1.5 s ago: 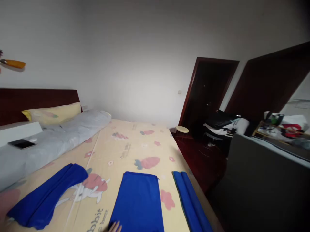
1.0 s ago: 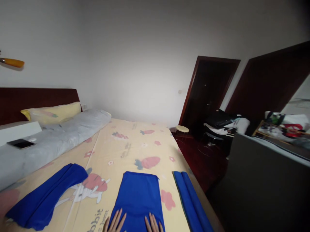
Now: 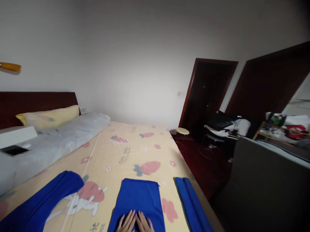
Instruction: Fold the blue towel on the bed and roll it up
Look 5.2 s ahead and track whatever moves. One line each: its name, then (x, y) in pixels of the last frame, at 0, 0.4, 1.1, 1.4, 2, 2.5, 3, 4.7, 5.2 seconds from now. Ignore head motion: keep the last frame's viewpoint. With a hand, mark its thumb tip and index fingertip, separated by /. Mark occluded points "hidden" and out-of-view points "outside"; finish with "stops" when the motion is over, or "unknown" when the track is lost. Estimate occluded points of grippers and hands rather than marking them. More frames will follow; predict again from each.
blue towel: (138, 205) (138, 205) (138, 205) (138, 205) (138, 205) (138, 205) (138, 205) (138, 205) (138, 220)
left hand: (130, 226)/(137, 216) (124, 210)/(128, 198) (131, 189)/(131, 181) (134, 190)/(135, 181) (126, 185)/(129, 178) (123, 180)/(126, 176) (136, 194)/(139, 185) outside outside
right hand: (134, 231)/(134, 217) (148, 212)/(150, 201) (150, 192)/(152, 185) (146, 191)/(147, 184) (148, 192)/(150, 184) (149, 191)/(150, 183) (141, 199)/(141, 191) unknown

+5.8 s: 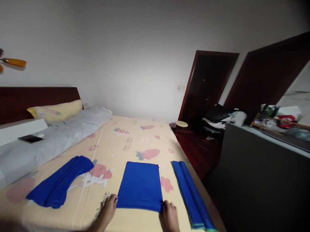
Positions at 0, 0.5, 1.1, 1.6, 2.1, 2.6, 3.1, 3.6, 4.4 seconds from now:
left hand: (115, 200)/(118, 200) (114, 204)/(119, 198) (126, 206)/(130, 199) (124, 214)/(127, 200) (116, 208)/(121, 200) (112, 210)/(118, 205) (116, 196)/(120, 193) (115, 200)/(121, 198) (129, 213)/(139, 203)
right hand: (163, 204)/(162, 207) (167, 212)/(162, 207) (150, 207)/(149, 200) (155, 223)/(156, 207) (163, 214)/(157, 206) (163, 215)/(160, 211) (164, 202)/(160, 197) (161, 205)/(158, 204) (144, 213)/(140, 203)

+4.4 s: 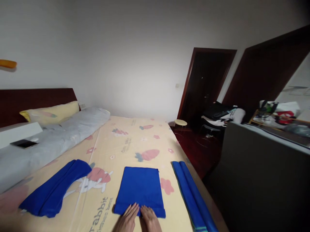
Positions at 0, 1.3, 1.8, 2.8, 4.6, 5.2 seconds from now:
left hand: (129, 218)/(139, 207) (125, 205)/(128, 194) (132, 216)/(137, 203) (132, 203)/(141, 194) (129, 201)/(134, 191) (116, 202)/(123, 198)
right hand: (144, 217)/(140, 207) (154, 209)/(153, 196) (147, 217)/(144, 203) (147, 205)/(142, 196) (156, 202)/(151, 193) (162, 203)/(158, 198)

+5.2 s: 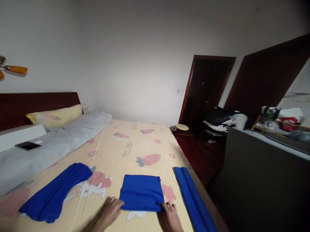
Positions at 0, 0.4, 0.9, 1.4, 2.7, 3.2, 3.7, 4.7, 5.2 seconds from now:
left hand: (116, 208)/(124, 204) (121, 209)/(127, 200) (130, 207)/(129, 196) (135, 201)/(135, 191) (119, 214)/(129, 204) (122, 199)/(126, 189) (134, 196)/(135, 187) (131, 188)/(132, 179) (123, 200)/(130, 191)
right hand: (164, 212)/(160, 205) (161, 212)/(156, 203) (152, 207)/(155, 196) (151, 201)/(152, 192) unknown

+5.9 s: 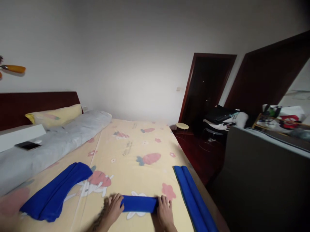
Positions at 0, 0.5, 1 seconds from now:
left hand: (120, 203)/(124, 198) (127, 208)/(130, 194) (135, 209)/(141, 192)
right hand: (162, 207)/(158, 199) (152, 209)/(152, 195) (142, 211)/(141, 194)

